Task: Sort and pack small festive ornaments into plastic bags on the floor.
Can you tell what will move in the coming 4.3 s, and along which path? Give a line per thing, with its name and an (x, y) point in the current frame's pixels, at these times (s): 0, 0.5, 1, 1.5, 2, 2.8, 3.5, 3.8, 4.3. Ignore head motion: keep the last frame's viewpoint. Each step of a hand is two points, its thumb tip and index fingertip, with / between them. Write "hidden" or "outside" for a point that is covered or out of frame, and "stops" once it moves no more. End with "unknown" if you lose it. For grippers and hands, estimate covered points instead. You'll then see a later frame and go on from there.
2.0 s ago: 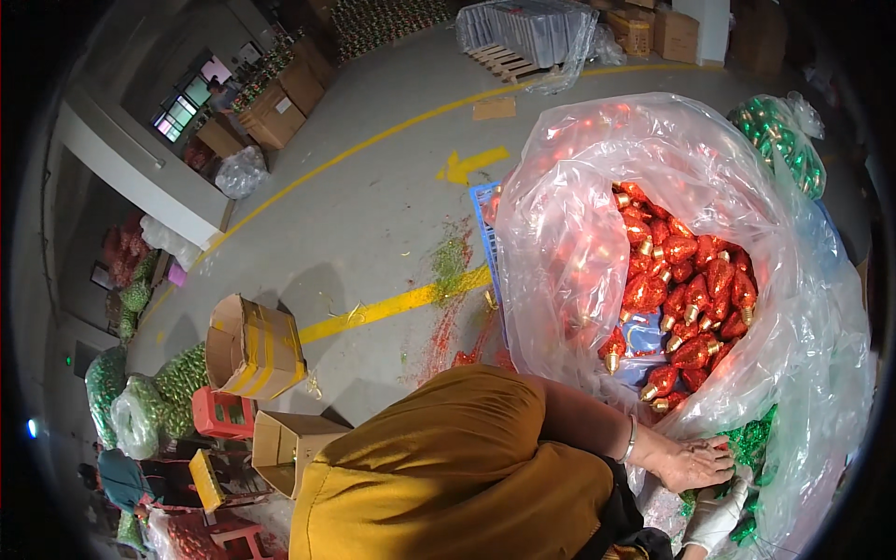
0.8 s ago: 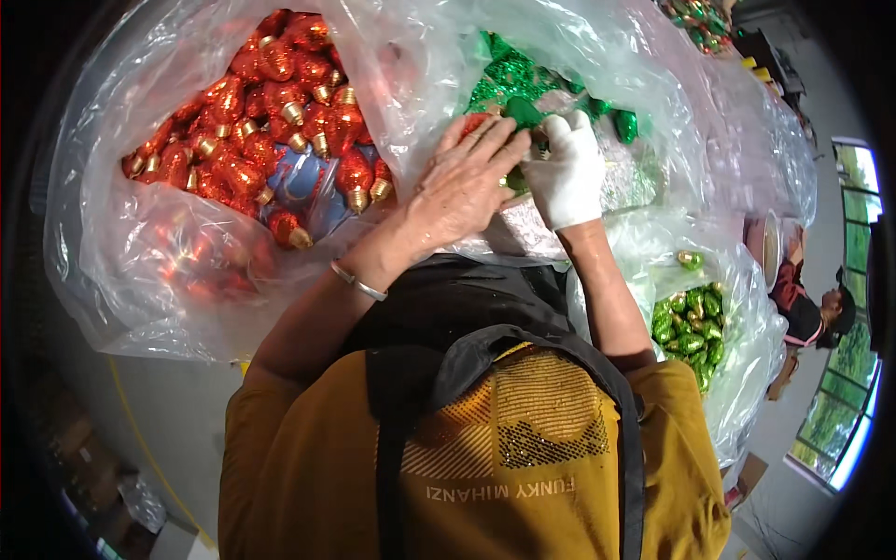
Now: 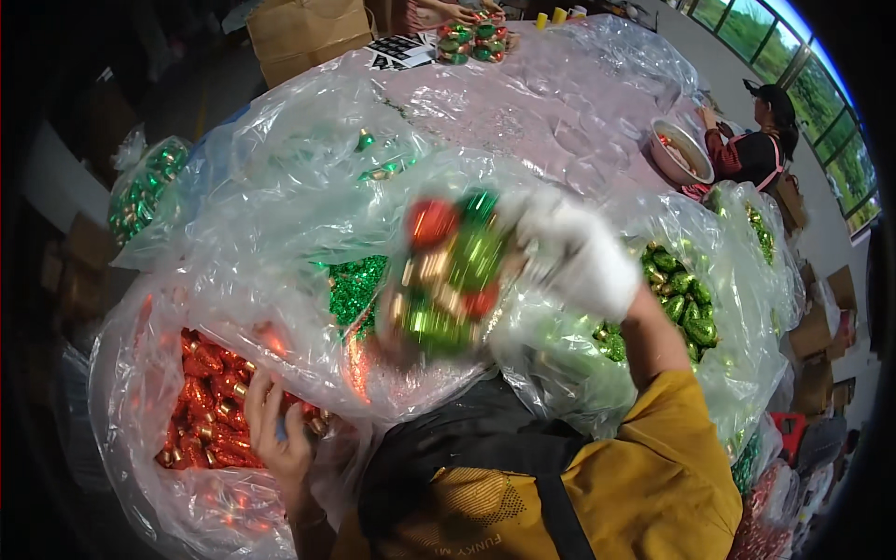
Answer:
clear tub filled with mixed ornaments: (451, 273) (500, 124) (472, 123) stops
clear plastic tub: hidden hidden hidden hidden (559, 213) (393, 343) (393, 343) (393, 343) (392, 369)
red glitter bulb ornament: hidden hidden hidden hidden (242, 417) (257, 447) (350, 366) (395, 327) (395, 327)
dark green glitter bulb ornament: hidden hidden hidden hidden hidden hidden (391, 294) (397, 354) (386, 391)
lime green glitter bulb ornament: (610, 255) (610, 255) (610, 255) (610, 255) (610, 255) (610, 255) (610, 255) (610, 255) (555, 289)
left hand: (292, 405)/(280, 381) (255, 472)/(249, 464) (272, 451)/(269, 445) (241, 471)/(239, 466) (245, 419)/(228, 421) (264, 427)/(249, 424) (406, 335)/(398, 325) (398, 379)/(384, 357) (377, 401)/(377, 383)
right hand: (518, 253)/(517, 243) (508, 108)/(507, 104) (568, 159)/(575, 141) (570, 159)/(575, 152) (551, 224)/(549, 217) (448, 179)/(453, 166) (405, 304)/(406, 258) (473, 266)/(477, 262) (600, 249)/(604, 246)

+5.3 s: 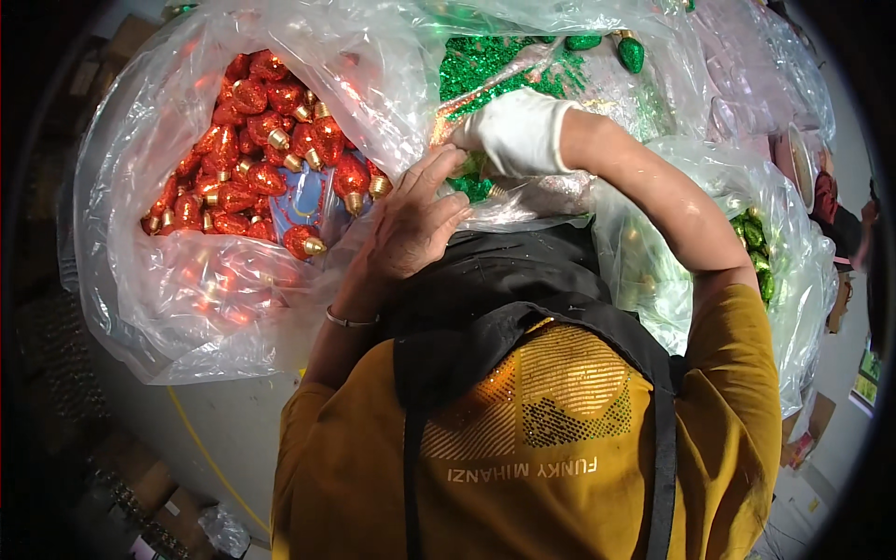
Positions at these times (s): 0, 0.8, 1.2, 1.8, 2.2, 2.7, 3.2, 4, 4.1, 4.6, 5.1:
clear plastic tub: (469, 171) (481, 164) (485, 164) (494, 160) (493, 160) (498, 159) (498, 165) (498, 167) (511, 162) (505, 152) (484, 163)
lime green glitter bulb ornament: (466, 164) (459, 154) (474, 149) (482, 149) (479, 149) (481, 146) (488, 147) (501, 153) (510, 148) (489, 136) (461, 148)
left hand: (459, 211)/(461, 198) (461, 208)/(475, 192) (468, 212)/(484, 196) (478, 208)/(499, 191) (473, 209)/(498, 193) (474, 209)/(500, 191) (481, 204)/(498, 190) (483, 203)/(505, 188) (489, 203)/(511, 186) (475, 191)/(490, 178) (413, 203)/(430, 184)
right hand: (486, 153)/(478, 143) (483, 158)/(471, 150) (508, 159)/(497, 148) (514, 148)/(512, 135) (529, 155)/(524, 144) (530, 158)/(523, 154) (527, 164)/(528, 157) (543, 176)/(540, 167) (546, 173)/(543, 167) (524, 167)/(523, 156) (716, 228)/(717, 232)

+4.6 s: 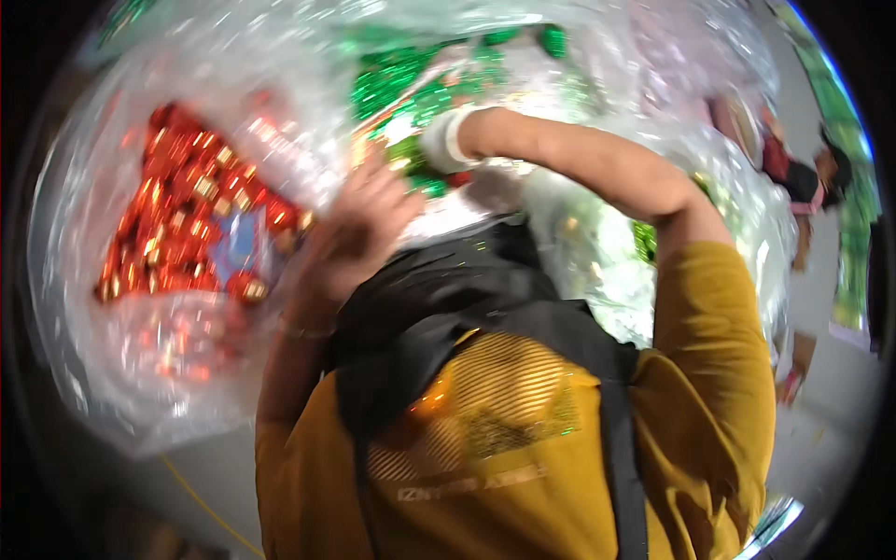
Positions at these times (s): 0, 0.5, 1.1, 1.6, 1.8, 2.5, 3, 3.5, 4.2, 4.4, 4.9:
clear plastic tub: (424, 168) (404, 183) (404, 183) (404, 183) (404, 183) (404, 183) (404, 183) (404, 183) (398, 190) stops
lime green glitter bulb ornament: (407, 153) (378, 173) stops
red glitter bulb ornament: hidden hidden hidden (187, 184) (180, 208) (427, 163) (424, 206) (416, 219) (421, 222) (417, 222) (407, 221)
lime green glitter bulb ornament: hidden hidden hidden hidden hidden (652, 139) (478, 128) (461, 154) (416, 151) (394, 167) (410, 184)
left hand: (398, 214)/(411, 199) (338, 237)/(352, 215) (197, 257)/(186, 247) (199, 178)/(168, 177) (200, 207)/(168, 204) (401, 177)/(438, 134) (401, 202)/(441, 186) (404, 214)/(418, 208) (399, 264)/(407, 229) (394, 266)/(408, 228) (382, 240)/(404, 219)
right hand: (448, 177)/(446, 166) (659, 199)/(661, 202) (655, 177)/(657, 179) (636, 187)/(639, 182) (639, 191)/(640, 187) (673, 133)/(667, 122) (480, 79)/(473, 74) (467, 139)/(472, 118) (450, 158)/(441, 138) (443, 165)/(436, 147) (432, 152)/(431, 144)

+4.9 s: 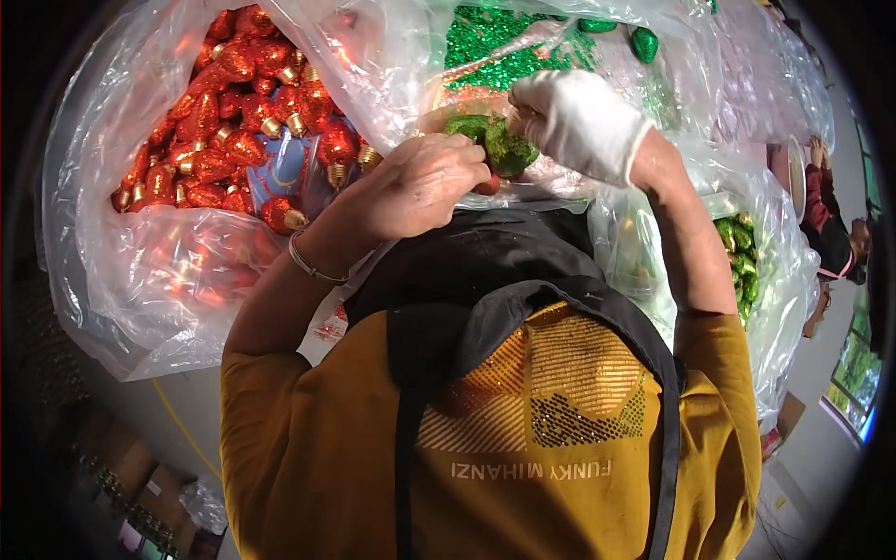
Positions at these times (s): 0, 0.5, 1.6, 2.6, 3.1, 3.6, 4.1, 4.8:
clear plastic tub: (483, 154) (494, 157) (482, 170) (484, 158) (485, 152) (473, 158) (469, 141) (471, 139)
red glitter bulb ornament: (486, 182) (479, 184) (458, 179) hidden hidden (458, 156) hidden hidden
lime green glitter bulb ornament: (511, 146) (528, 155) (501, 171) (507, 162) stops
dark green glitter bulb ornament: (643, 45) (643, 45) (643, 45) (643, 45) (643, 45) (643, 45) (630, 74) (498, 112)
left hand: (456, 194)/(483, 179) (460, 180)/(467, 176) (460, 175)/(473, 152) (450, 195)/(467, 176) (492, 213)/(512, 183) (473, 214)/(483, 195) (465, 187)/(483, 167) (466, 195)/(483, 175)
right hand: (532, 121)/(532, 112) (543, 140)/(539, 127) (541, 156)/(526, 137) (463, 176)/(455, 165) (716, 247)/(718, 248) (625, 79)/(635, 83) (621, 65)/(634, 63) (499, 134)/(488, 90)

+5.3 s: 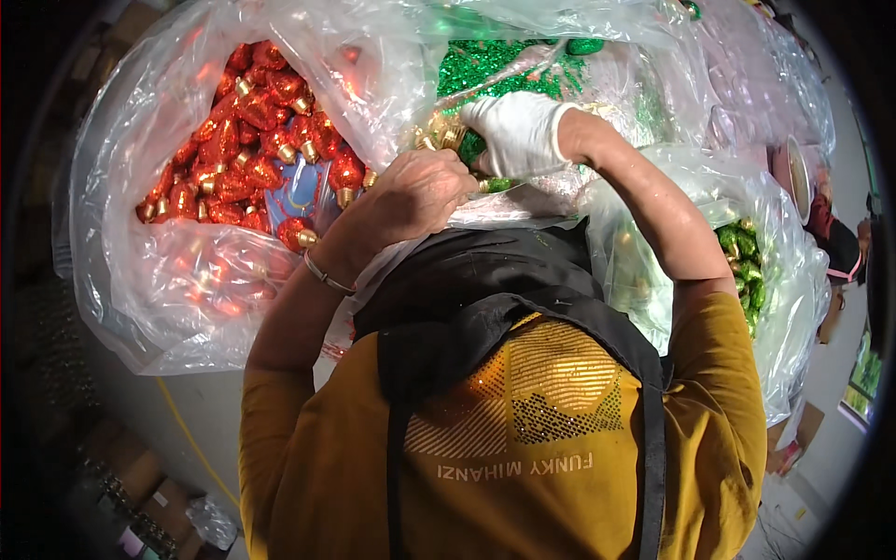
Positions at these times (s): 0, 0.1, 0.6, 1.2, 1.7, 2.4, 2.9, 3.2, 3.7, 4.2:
dark green glitter bulb ornament: (470, 144) (475, 149) (468, 149) (457, 127) (475, 131) stops
left hand: (461, 198)/(474, 188) (464, 199)/(476, 189) (463, 195)/(480, 185) (465, 191)/(473, 183) (458, 173)/(468, 149) (308, 223)/(312, 204) (272, 222)/(262, 203) (259, 227)/(245, 213) (295, 174)/(282, 155) (347, 140)/(338, 111)
right hand: (489, 159)/(479, 135) (478, 163)/(470, 145) (456, 133)/(456, 110) (496, 142)/(488, 130) (524, 162)/(520, 149) (697, 264)/(695, 260) (695, 231)/(706, 233) (684, 227)/(697, 215) (704, 230)/(712, 237) (603, 51)/(604, 54)

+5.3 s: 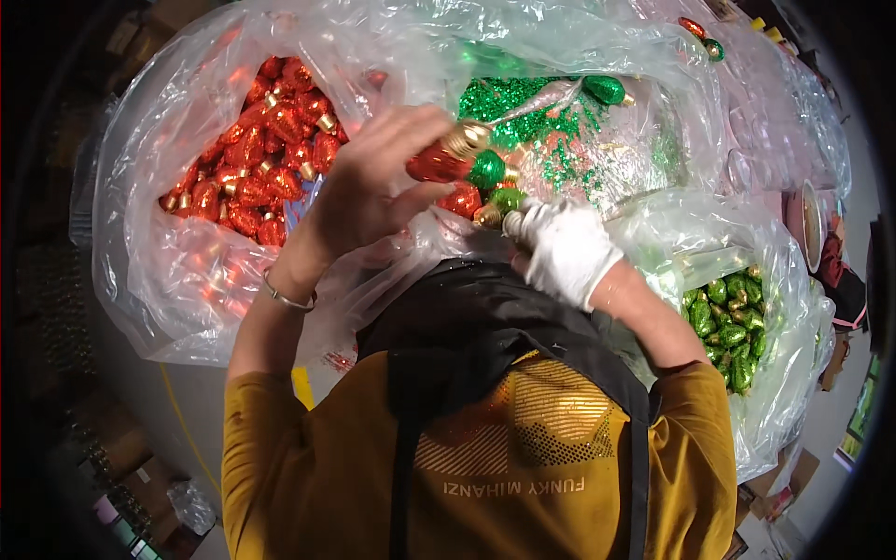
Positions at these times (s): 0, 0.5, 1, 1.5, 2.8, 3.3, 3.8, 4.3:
red glitter bulb ornament: (444, 158) (498, 181) (483, 179) (471, 165) (459, 173) (453, 175) (451, 173) (450, 183)
lime green glitter bulb ornament: hidden hidden hidden (550, 194) (480, 211) (479, 192) (471, 184) (477, 223)
left hand: (436, 177)/(446, 113) (478, 184)/(521, 157) (474, 191)/(491, 157) (464, 187)/(481, 146) (443, 188)/(456, 158) (442, 187)/(451, 157) (436, 187)/(449, 158) (444, 201)/(444, 178)
right hand: (526, 244)/(519, 228) (562, 208)/(557, 203) (559, 210)/(549, 199) (547, 203)/(524, 184) (473, 200)/(478, 180) (487, 160)/(483, 135) (473, 168)/(476, 142) (503, 215)/(515, 200)

